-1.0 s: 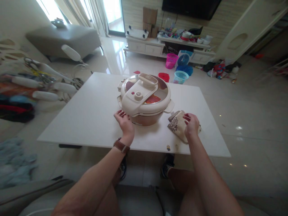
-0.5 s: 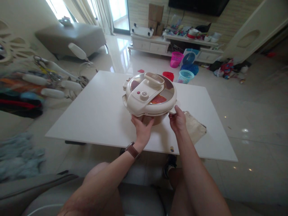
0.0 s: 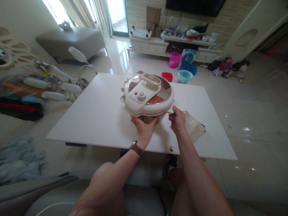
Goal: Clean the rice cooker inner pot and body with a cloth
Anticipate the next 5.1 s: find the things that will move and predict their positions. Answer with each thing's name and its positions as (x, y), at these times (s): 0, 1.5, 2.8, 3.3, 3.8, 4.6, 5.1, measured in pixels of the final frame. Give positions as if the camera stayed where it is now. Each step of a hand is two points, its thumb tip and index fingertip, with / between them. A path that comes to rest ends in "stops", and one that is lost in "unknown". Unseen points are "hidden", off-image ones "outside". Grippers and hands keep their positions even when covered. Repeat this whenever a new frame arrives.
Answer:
right hand: (172, 104)/(173, 111) (173, 103)/(173, 108) (174, 104)/(176, 110) (175, 106)/(177, 107) (174, 104)/(174, 111) stops

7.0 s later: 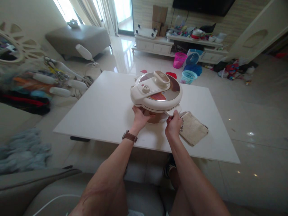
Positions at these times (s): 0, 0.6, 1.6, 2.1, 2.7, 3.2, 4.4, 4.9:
cream and brown rice cooker: (157, 95) (159, 94) (164, 95) (163, 96) (165, 92) (172, 93) stops
beige patterned cloth: (193, 128) (193, 128) (193, 128) (193, 128) (193, 127) (189, 127) (142, 124) (159, 91)
left hand: (154, 115)/(141, 103) (146, 110)/(138, 97) (149, 114)/(140, 98) (146, 108)/(140, 99) (148, 105)/(142, 100) (148, 105)/(142, 100) (132, 117)/(136, 112) (162, 109)/(162, 103)
right hand: (176, 109)/(173, 117) (164, 110)/(158, 118) (173, 113)/(171, 123) (166, 111)/(164, 121) (188, 114)/(184, 118) (198, 131)/(204, 133) (192, 127)/(189, 127) (177, 123)/(175, 123)

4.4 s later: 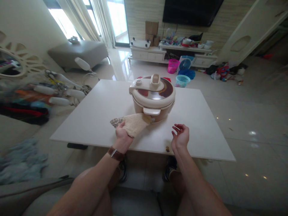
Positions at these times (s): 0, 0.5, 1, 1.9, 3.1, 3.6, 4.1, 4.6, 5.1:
beige patterned cloth: (132, 124) (145, 94) (140, 93) (147, 98) (143, 118) (130, 108) (135, 105) (128, 105) (132, 95)
left hand: (125, 120)/(130, 115) (153, 110)/(153, 105) (146, 108)/(145, 100) (153, 114)/(153, 108) (150, 120)/(150, 118) (133, 107)/(134, 104) (144, 112)/(141, 108) (132, 105)/(133, 103) (141, 104)/(140, 99)
right hand: (182, 126)/(180, 126) (168, 123)/(167, 123) (164, 122)/(163, 122) (161, 121)/(159, 122) (169, 119)/(169, 119) (169, 119)/(170, 119) (167, 119)/(167, 119) stops

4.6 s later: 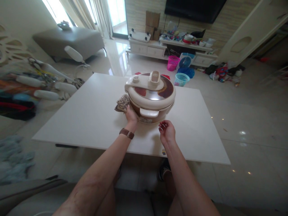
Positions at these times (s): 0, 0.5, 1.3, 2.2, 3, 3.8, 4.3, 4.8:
beige patterned cloth: (123, 104) (126, 95) (147, 99) (133, 116) (139, 121) (125, 112) (125, 104) (127, 110)
left hand: (128, 105)/(129, 102) (138, 105)/(136, 99) (155, 122)/(155, 117) (138, 120)/(142, 117) (139, 122)/(142, 119) (125, 112)/(129, 109) (126, 107)/(129, 104) (131, 111)/(132, 108)
right hand: (164, 121)/(165, 122) (165, 121)/(165, 122) (165, 121)/(166, 122) (171, 118)/(172, 119) (172, 117)/(174, 119) (172, 119)/(173, 119) (172, 119)/(173, 119) (159, 112)/(157, 117)

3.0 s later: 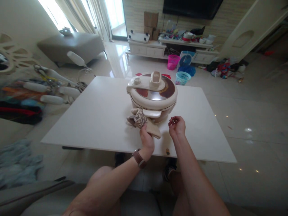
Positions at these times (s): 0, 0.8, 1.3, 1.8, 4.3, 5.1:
beige patterned cloth: (142, 121) (128, 113) (127, 105) (129, 111) (118, 104) (130, 91)
left hand: (142, 123)/(145, 119) (127, 114)/(131, 110) (128, 108)/(131, 105) (133, 112)/(134, 109) (118, 107)/(123, 105) (126, 103)/(128, 99)
right hand: (175, 116)/(176, 118) (175, 118)/(175, 118) (174, 118)/(175, 118) (161, 112)/(159, 116) (132, 120)/(140, 128) (144, 137)/(145, 139)

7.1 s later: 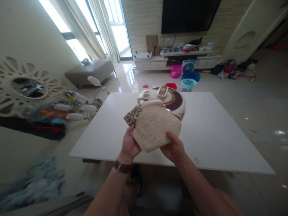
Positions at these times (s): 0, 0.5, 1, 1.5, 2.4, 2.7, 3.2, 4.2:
cream and brown rice cooker: (166, 103) (166, 103) (166, 103) (166, 103) (165, 107) stops
beige patterned cloth: (153, 125) (216, 112) (161, 113) (186, 111) (171, 133) (170, 134) hidden (176, 134)
left hand: (134, 124)/(144, 123) (146, 128)/(147, 130) (152, 130)/(152, 131) (147, 124)/(149, 128) (147, 120)/(150, 127) stops
right hand: (167, 131)/(155, 125) (197, 120)/(201, 114) (156, 125)/(154, 115) (180, 119)/(183, 114) (161, 137)/(159, 135) (160, 137)/(159, 135) unknown

